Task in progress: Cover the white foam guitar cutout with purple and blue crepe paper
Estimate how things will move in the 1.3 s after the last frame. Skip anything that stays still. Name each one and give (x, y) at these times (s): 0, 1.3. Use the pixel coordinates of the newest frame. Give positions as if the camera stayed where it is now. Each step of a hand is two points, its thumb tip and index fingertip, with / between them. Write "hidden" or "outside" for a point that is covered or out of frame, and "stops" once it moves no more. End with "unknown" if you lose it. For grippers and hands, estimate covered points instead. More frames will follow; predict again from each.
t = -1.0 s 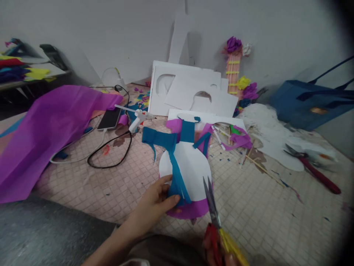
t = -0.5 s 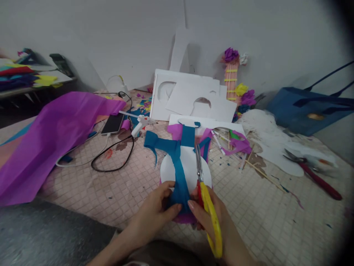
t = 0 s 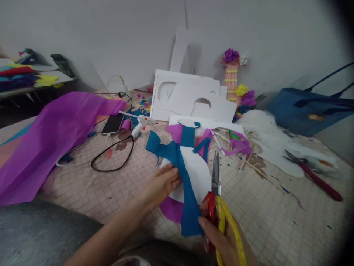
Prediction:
scissors with yellow and red handles: (217, 199) (223, 182)
left hand: (180, 170)/(178, 166) (188, 206)/(180, 199)
right hand: (196, 214)/(201, 212) (207, 187)/(212, 191)

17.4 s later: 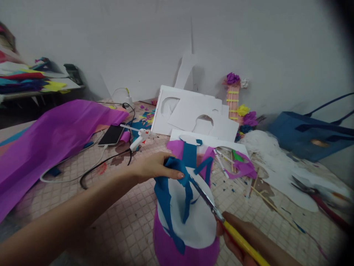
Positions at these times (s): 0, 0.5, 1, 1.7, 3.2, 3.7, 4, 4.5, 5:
scissors with yellow and red handles: (222, 220) (222, 220) (221, 219) (221, 217) hidden hidden hidden (216, 183) (229, 183)
blue crepe paper piece with cutouts: (168, 188) (171, 193) (172, 192) (172, 192) (167, 190) (163, 187) (162, 192) (164, 193) (160, 198)
left hand: (186, 178)/(180, 174) (187, 177)/(185, 177) (188, 176)/(186, 177) (188, 174)/(188, 173) (188, 176)/(186, 176) (187, 173)/(183, 175) (189, 177)/(182, 179) (194, 180)/(188, 180) (183, 183)/(186, 178)

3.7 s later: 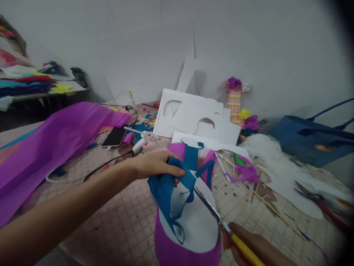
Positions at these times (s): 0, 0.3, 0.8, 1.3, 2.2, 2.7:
scissors with yellow and red handles: hidden hidden (218, 186) (231, 186) (213, 216) (226, 215)
blue crepe paper piece with cutouts: (166, 189) (165, 193) (167, 195) (162, 200) (161, 198) (158, 197)
left hand: (189, 175)/(185, 177) (191, 179)/(184, 181) (196, 182)/(190, 183) (185, 185)/(187, 181) (175, 182)/(179, 169) (174, 174)/(172, 173)

